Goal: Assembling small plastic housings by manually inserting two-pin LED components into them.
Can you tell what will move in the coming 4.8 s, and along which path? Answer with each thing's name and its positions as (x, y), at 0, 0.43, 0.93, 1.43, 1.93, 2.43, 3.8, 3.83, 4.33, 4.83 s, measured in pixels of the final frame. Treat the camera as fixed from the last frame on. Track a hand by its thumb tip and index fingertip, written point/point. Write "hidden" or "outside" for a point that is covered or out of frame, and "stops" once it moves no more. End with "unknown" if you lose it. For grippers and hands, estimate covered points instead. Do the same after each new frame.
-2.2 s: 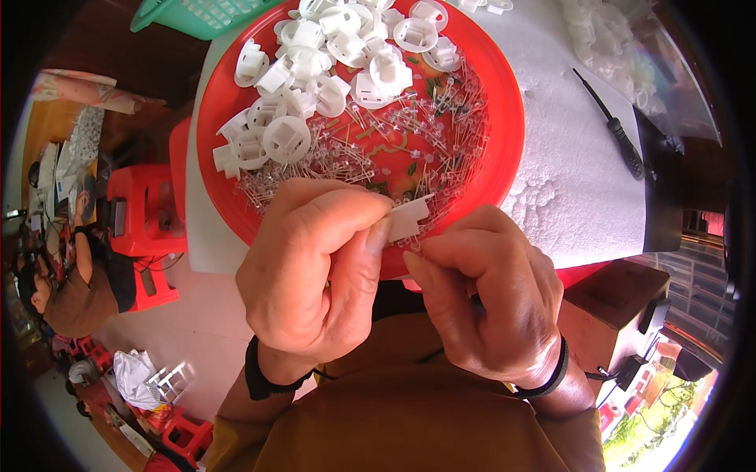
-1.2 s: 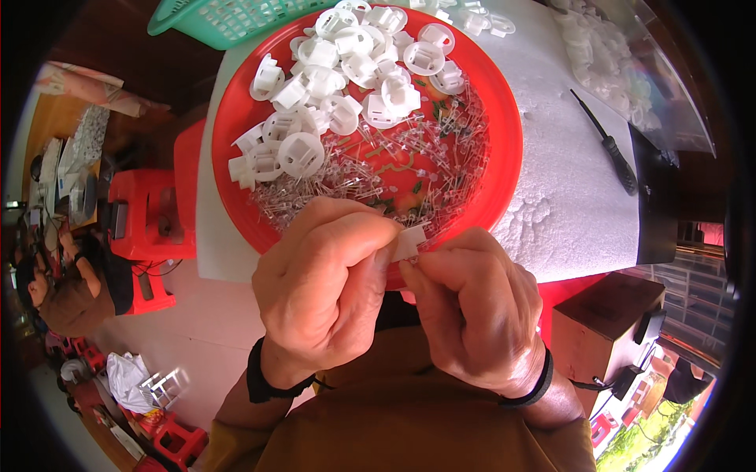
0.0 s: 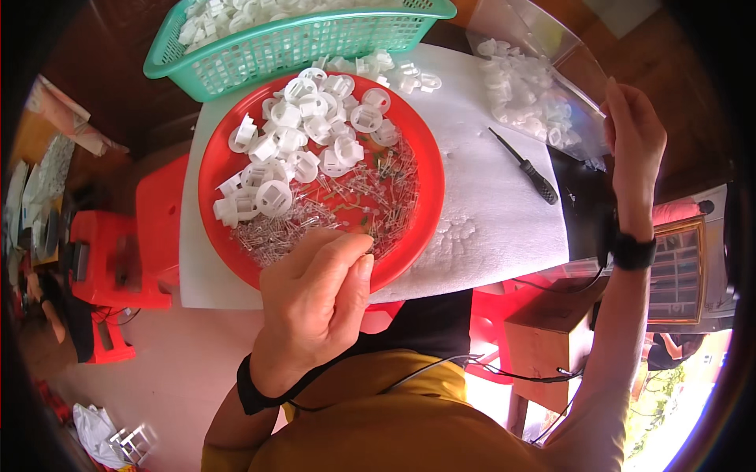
white plastic housing: (348, 150) (348, 150) (357, 166) (382, 239) (359, 237) (359, 236) (349, 237) stops
clear two-pin LED: hidden hidden hidden hidden hidden hidden (383, 176) (383, 177) (459, 195) (467, 207)
left hand: (363, 257)/(368, 242) (368, 257)/(372, 243) (360, 254)/(364, 220) (379, 260)/(378, 211) (372, 252)/(363, 205) (365, 249)/(357, 204) (360, 252)/(348, 206) stops
right hand: (610, 86)/(603, 90) (388, 164)/(376, 127) (376, 171)/(389, 160) (396, 252)/(395, 234) (397, 187)/(397, 169) (390, 199)/(390, 187) (401, 186)/(391, 172) (404, 187)/(393, 174) (466, 202)/(471, 190) (478, 215)/(478, 205)

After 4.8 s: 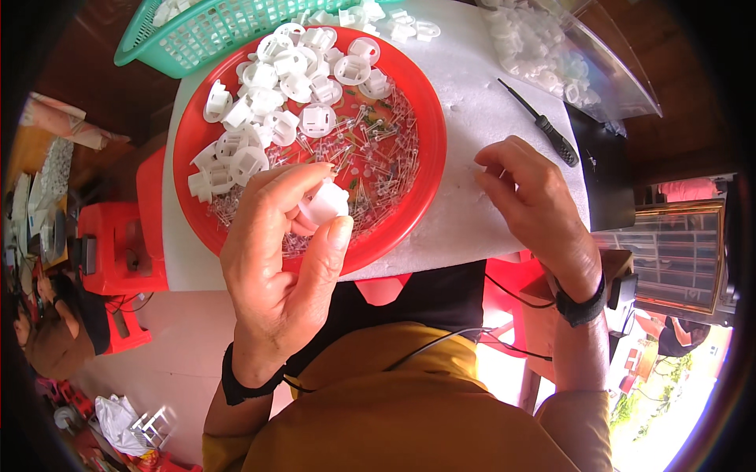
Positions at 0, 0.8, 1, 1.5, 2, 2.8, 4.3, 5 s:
white plastic housing: (326, 203) (325, 203) (327, 207) (335, 222) (329, 225) (325, 216) (325, 213) (315, 205)
clear two-pin LED: (475, 166) (451, 171) (431, 186) (395, 209) (373, 225) (379, 234) (336, 259) (321, 254)
left hand: (339, 220)/(322, 173) (337, 223)/(320, 173) (336, 227)/(322, 174) (345, 245)/(329, 178) (331, 253)/(330, 189) (328, 241)/(322, 178) (334, 233)/(320, 184) (314, 224)/(311, 173)
right hand: (488, 175)/(487, 163) (478, 185)/(473, 177) (460, 202)/(449, 188) (418, 214)/(418, 204) (398, 222)/(400, 215) (401, 236)/(405, 231) (365, 262)/(359, 250) (344, 260)/(339, 248)

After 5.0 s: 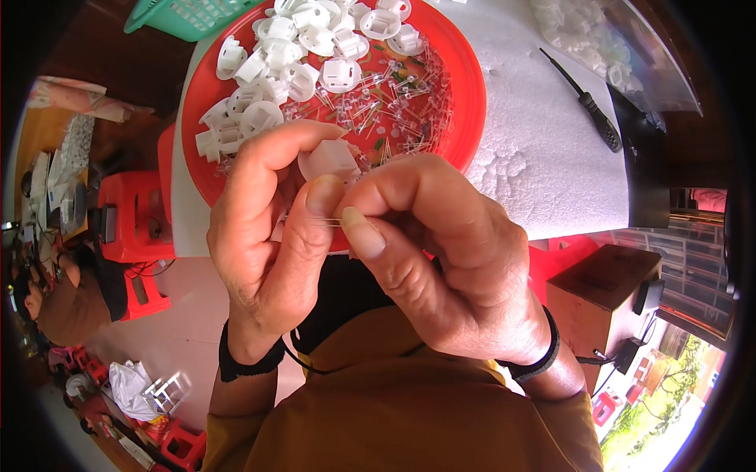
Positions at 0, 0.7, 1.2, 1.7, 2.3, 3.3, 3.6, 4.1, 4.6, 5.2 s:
white plastic housing: (330, 162) (340, 173) (342, 174) (345, 174) (331, 188) (346, 184) (331, 164) (314, 158) (310, 164) (337, 166)
clear two-pin LED: (333, 221) (398, 174) (392, 169) (379, 200) (375, 201) (378, 209) (371, 202) (375, 174) (348, 166) (368, 165)
left hand: (327, 184)/(326, 126) (342, 194)/(341, 137) (347, 193)/(347, 144) (347, 192)/(347, 144) (324, 210)/(328, 145) (319, 208)/(334, 136) (293, 175)/(319, 123) (275, 152)/(321, 105) (265, 146)/(321, 106) (315, 189)/(332, 110)
right hand: (361, 229)/(356, 215) (429, 189)/(424, 169) (422, 185)/(419, 166) (405, 209)/(400, 198) (402, 213)/(405, 200) (396, 215)/(404, 210) (396, 212)/(401, 204) (408, 189)/(413, 179) (382, 176)/(384, 172) (395, 176)/(393, 167)

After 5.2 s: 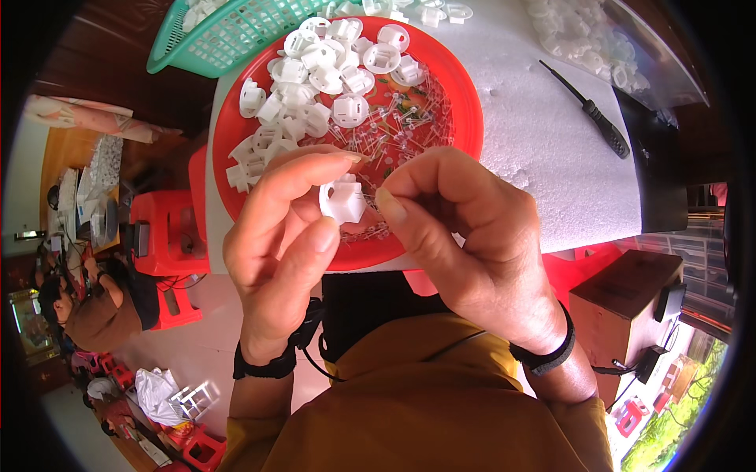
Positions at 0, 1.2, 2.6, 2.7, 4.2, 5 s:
clear two-pin LED: (371, 197) (367, 210) (367, 218) (367, 219) (372, 216) (366, 202)
left hand: (324, 221)/(337, 152) (313, 218)/(338, 173) (330, 205)/(349, 174) (330, 206)/(349, 174) (317, 204)/(333, 165) (303, 199)/(335, 158)
right hand: (394, 205)/(392, 198) (390, 220)/(394, 219) (387, 227)/(393, 226) (386, 227)/(393, 226) (399, 223)/(404, 224) (389, 212)/(392, 210)

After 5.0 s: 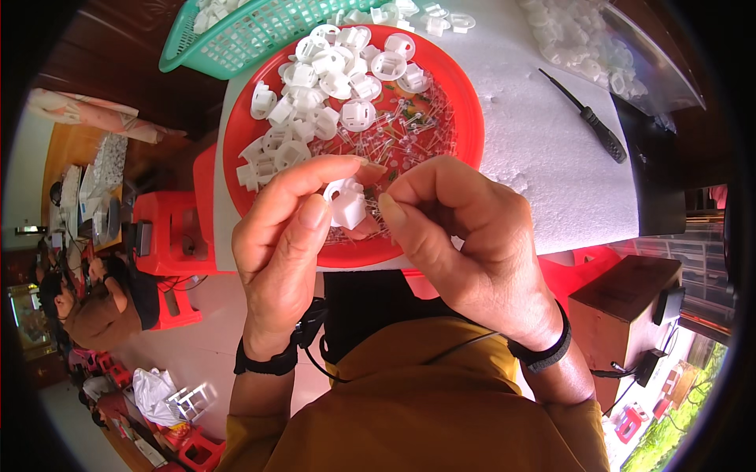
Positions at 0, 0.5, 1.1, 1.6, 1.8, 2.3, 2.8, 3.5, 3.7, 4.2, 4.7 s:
left hand: (315, 196)/(345, 158) (312, 192)/(345, 153) (315, 193)/(344, 154) (323, 209)/(345, 155) (323, 212)/(345, 158) (334, 207)/(354, 169) (333, 207)/(353, 169) (336, 203)/(354, 163) (331, 201)/(351, 162) (322, 202)/(338, 159) (329, 204)/(349, 160)

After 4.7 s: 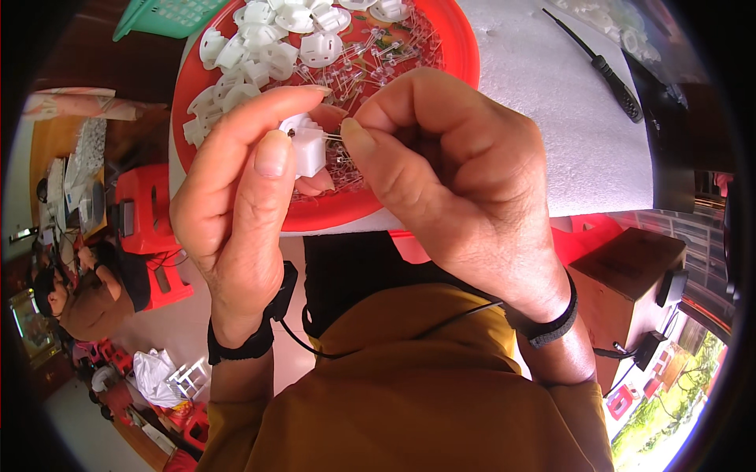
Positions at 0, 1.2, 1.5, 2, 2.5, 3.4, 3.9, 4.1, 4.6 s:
white plastic housing: (304, 146) (285, 160) (287, 162) (295, 168) (300, 164) (313, 163) (308, 171) (293, 179) (274, 168)
clear two-pin LED: (334, 137) (321, 148) (321, 150) (331, 157) (336, 152) (346, 157) (338, 175) (325, 198) (288, 200)
left hand: (267, 151)/(301, 97) (263, 190)/(285, 100) (263, 188)/(290, 104) (263, 185)/(299, 111) (281, 182)/(302, 110) (292, 170)/(319, 114) (279, 178)/(304, 116) (253, 184)/(287, 115) (226, 168)/(276, 106)
right hand: (358, 138)/(369, 143) (355, 161)/(355, 153) (355, 162)/(348, 146) (361, 175)/(361, 160) (369, 163)/(366, 146) (374, 159)/(379, 151) (365, 186)/(370, 176) (351, 214)/(356, 211) (327, 223)/(335, 221)

